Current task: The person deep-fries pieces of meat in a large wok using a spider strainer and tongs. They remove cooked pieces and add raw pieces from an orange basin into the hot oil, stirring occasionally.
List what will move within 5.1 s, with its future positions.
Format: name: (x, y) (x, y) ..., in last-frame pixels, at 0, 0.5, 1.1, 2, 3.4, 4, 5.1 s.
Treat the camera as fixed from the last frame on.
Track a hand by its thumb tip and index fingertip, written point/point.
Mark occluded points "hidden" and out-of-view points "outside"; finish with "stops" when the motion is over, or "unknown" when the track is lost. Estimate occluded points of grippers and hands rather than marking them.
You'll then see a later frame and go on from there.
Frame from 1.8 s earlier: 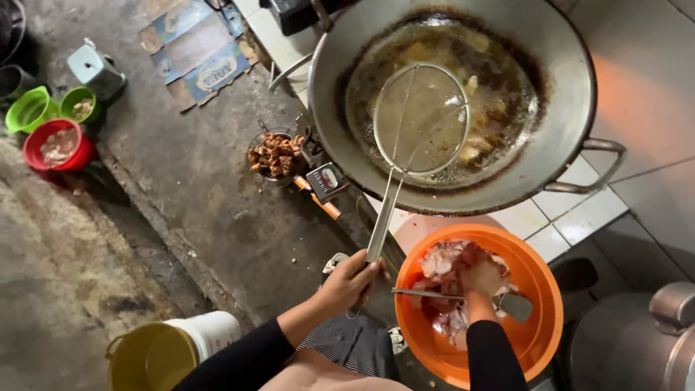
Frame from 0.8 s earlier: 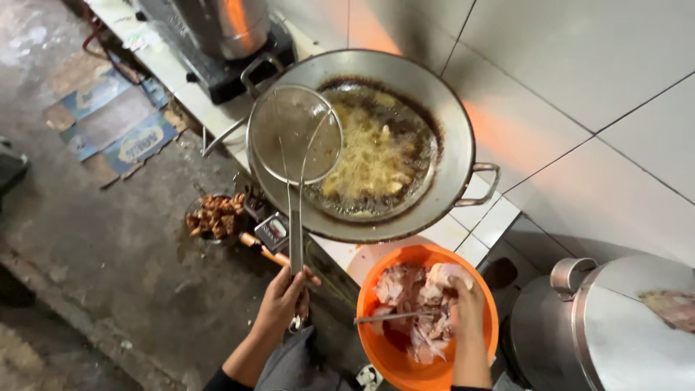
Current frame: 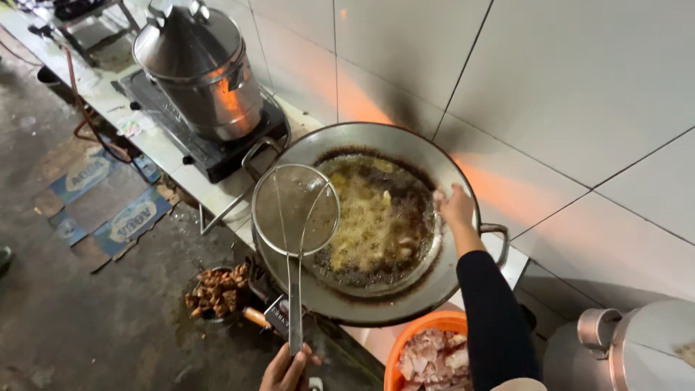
metal spider strainer: (295, 218) (349, 218) (495, 243) (452, 253) (369, 197) (367, 218) (387, 222)
left hand: (301, 352)/(308, 351) (363, 347)/(370, 351) (517, 388)/(521, 389) outside (235, 345)/(259, 342) (260, 331)/(282, 331) (305, 325)/(319, 327)
right hand: (444, 193)/(453, 183) (458, 301)/(455, 297) outside outside (419, 256)/(423, 257) (416, 283)/(415, 284) (387, 337)/(381, 343)

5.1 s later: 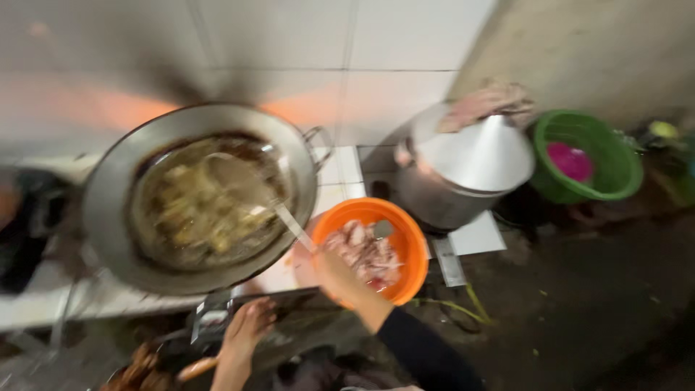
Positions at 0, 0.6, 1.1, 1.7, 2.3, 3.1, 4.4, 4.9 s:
metal spider strainer: (244, 185) (262, 190) (224, 224) (254, 191) (272, 180) (247, 220) (223, 213) (245, 209)
left hand: (251, 311)/(263, 304) (275, 309)/(286, 306) (256, 313)/(267, 311) (260, 274)/(272, 277) (243, 275)/(254, 279) (213, 276)/(227, 279) (175, 300)/(187, 295) (193, 304)/(203, 298)
right hand: (312, 259)/(312, 267) (327, 266)/(328, 255) (299, 266)/(299, 258) (323, 280)/(316, 267) (312, 246)/(312, 241) (313, 276)/(315, 266) (299, 266)/(297, 255) (324, 255)/(317, 236)

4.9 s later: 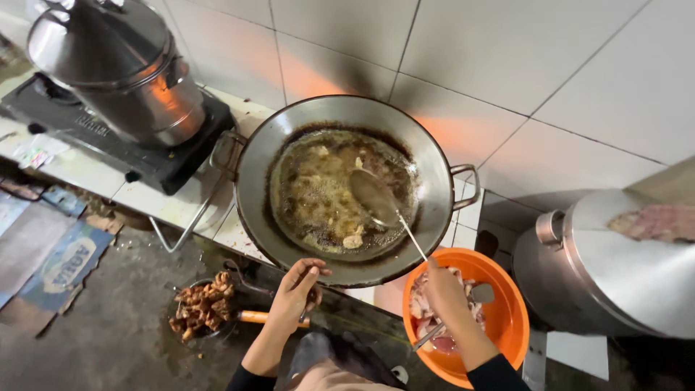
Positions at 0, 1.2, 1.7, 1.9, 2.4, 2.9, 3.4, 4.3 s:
metal spider strainer: (378, 200) (405, 179) (408, 189) (407, 175) (394, 178) (390, 192) (399, 188) (407, 229)
left hand: (313, 268)/(321, 266) (332, 271)/(340, 271) (340, 282)/(346, 282) (324, 284)/(331, 289) (300, 291)/(309, 296) (319, 298)/(327, 300) (324, 291)/(332, 293) (344, 304)/(348, 311)
right hand: (432, 282)/(431, 259) (431, 289)/(427, 281) (425, 301)/(427, 288) (428, 278)/(429, 267) (440, 253)/(439, 240) (447, 259)/(444, 244) (454, 269)/(453, 255) (410, 346)/(403, 344)

